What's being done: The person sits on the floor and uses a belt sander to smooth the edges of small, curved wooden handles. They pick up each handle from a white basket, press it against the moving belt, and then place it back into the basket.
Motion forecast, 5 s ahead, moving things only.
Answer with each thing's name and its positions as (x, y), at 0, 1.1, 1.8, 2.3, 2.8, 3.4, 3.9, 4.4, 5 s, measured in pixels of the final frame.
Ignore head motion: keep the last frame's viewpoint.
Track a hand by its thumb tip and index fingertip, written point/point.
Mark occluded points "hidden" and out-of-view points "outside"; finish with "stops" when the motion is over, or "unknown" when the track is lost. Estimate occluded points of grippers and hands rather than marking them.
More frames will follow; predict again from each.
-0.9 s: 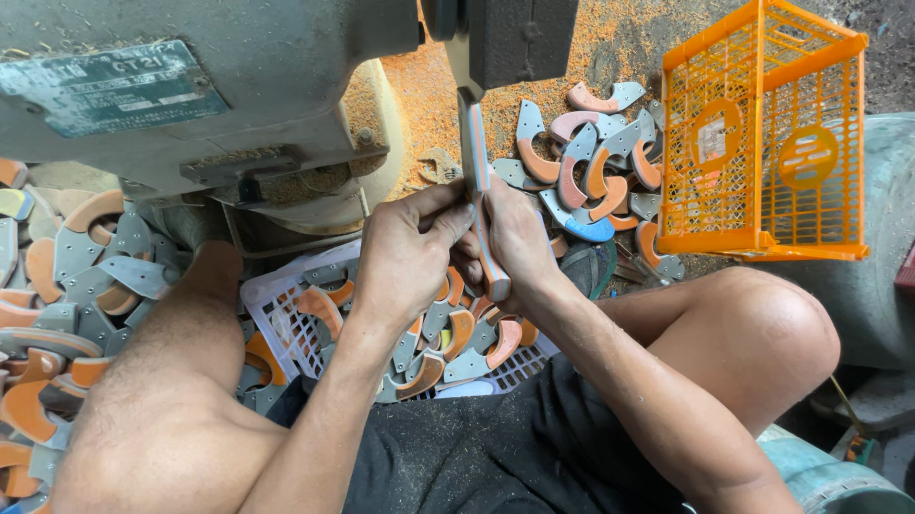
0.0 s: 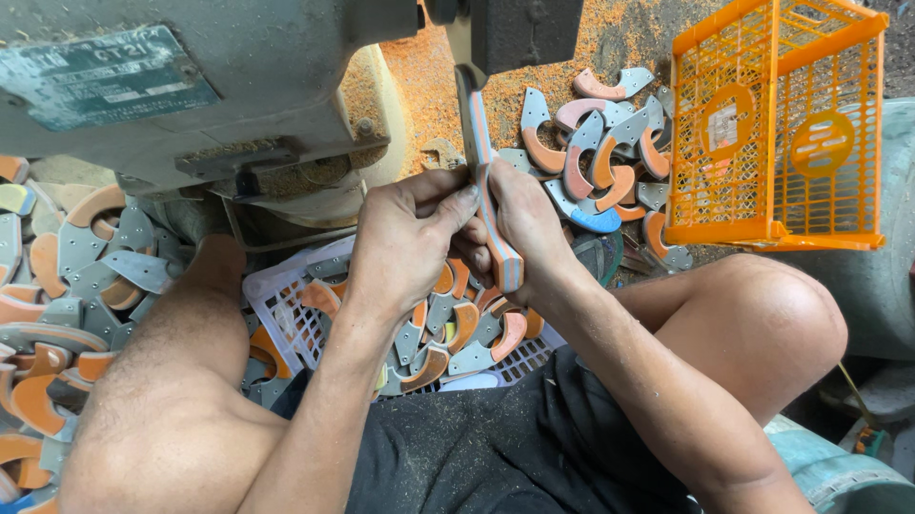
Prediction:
curved orange and blue striped handle: (485, 180) (483, 164) (475, 148) (471, 141) (472, 134) (466, 157) (490, 212) (484, 207) (484, 178)
left hand: (476, 188)/(490, 188) (469, 172)/(480, 185) (461, 159)/(474, 163) (458, 150)/(470, 156) (457, 145)/(470, 153) (458, 164)/(463, 166) (480, 225)/(493, 216) (474, 217)/(488, 203) (474, 193)/(484, 179)
right hand: (487, 158)/(469, 200) (484, 135)/(466, 187) (479, 122)/(462, 168) (477, 116)/(458, 162) (478, 106)/(460, 155) (467, 127)/(455, 173) (499, 182)/(476, 232) (497, 172)/(469, 225) (495, 149)/(472, 210)

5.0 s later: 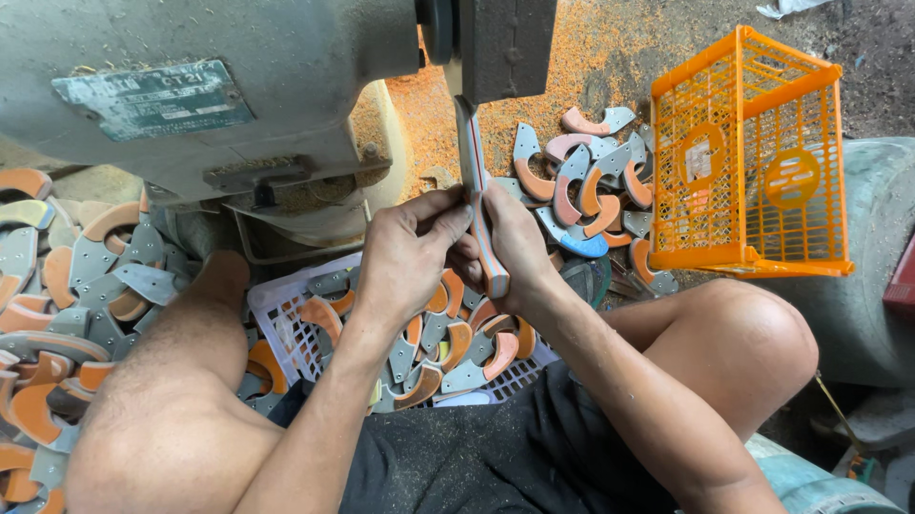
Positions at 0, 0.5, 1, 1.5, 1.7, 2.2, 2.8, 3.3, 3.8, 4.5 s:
curved orange and blue striped handle: (478, 197) (476, 186) (474, 173) (475, 161) (474, 161) (472, 156) (470, 153) (471, 149) (470, 146) (471, 141)
left hand: (469, 210)/(478, 198) (467, 197)/(477, 185) (466, 184)/(477, 181) (463, 168)/(478, 165) (462, 165)/(477, 164) (462, 156)/(476, 161) (457, 154)/(471, 156) (455, 150)/(470, 154) (455, 145)/(468, 149) (455, 155)/(468, 160)
right hand: (487, 172)/(468, 226) (487, 159)/(470, 219) (483, 147)/(468, 208) (480, 136)/(478, 202) (479, 134)/(470, 192) (478, 126)/(468, 182) (479, 121)/(459, 168) (475, 119)/(456, 163) stops

